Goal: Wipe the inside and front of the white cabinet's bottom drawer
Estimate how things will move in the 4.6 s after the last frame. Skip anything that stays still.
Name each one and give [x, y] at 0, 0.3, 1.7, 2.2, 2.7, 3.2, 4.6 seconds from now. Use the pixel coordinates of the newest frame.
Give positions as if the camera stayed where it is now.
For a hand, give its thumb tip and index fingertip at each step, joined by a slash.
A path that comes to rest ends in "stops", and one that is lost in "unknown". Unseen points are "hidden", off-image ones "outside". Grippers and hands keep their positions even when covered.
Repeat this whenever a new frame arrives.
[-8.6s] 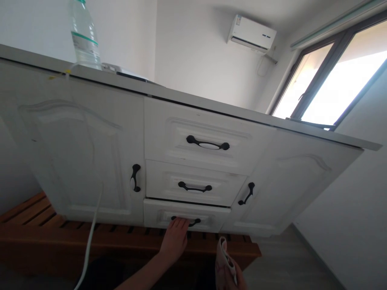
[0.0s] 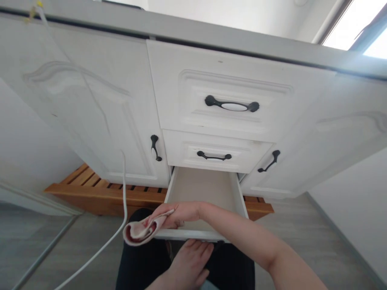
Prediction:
pink patterned cloth: [144, 230] [167, 218] [241, 226] [213, 178] [162, 177] [236, 185] [170, 192]
white drawer with black handle: [200, 232] [203, 234] [204, 181] stops
left hand: [212, 275]/[214, 247] [207, 274]/[213, 247] [203, 196]/[213, 184] [151, 228]/[149, 218] [146, 223]/[139, 219] stops
right hand: [160, 232]/[149, 227] [172, 236]/[167, 228] [245, 220]/[243, 214] [220, 184]/[214, 175] [164, 180]/[158, 176] [244, 188]/[238, 184] [171, 191]/[169, 190]

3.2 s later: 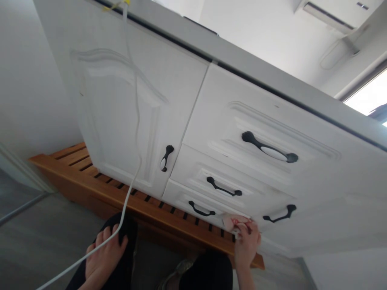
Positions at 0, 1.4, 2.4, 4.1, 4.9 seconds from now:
pink patterned cloth: [233, 224] [159, 207] [181, 220] [224, 222] [196, 259]
left hand: [122, 235]/[117, 228] [122, 235]/[116, 229] [124, 236]/[115, 231] [128, 237]/[119, 231] [154, 264]/[160, 248]
right hand: [241, 231]/[236, 223] [161, 206]/[159, 203] [186, 218]/[183, 217] [231, 223]/[228, 217] [202, 255]/[197, 247]

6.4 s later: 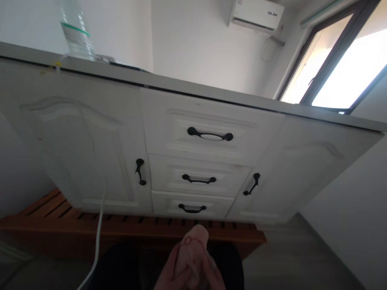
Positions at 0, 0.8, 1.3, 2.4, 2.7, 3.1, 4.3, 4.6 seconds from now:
pink patterned cloth: [192, 256] [189, 256] [189, 279] [181, 282] [171, 281] [172, 275] [187, 253] [190, 249]
left hand: [187, 265]/[182, 242] [181, 255]/[181, 246] unknown
right hand: [202, 260]/[194, 251] [200, 247]/[198, 247] [205, 255]/[202, 257] [212, 258]/[205, 258] [207, 257]/[202, 260] [203, 253]/[196, 258] unknown

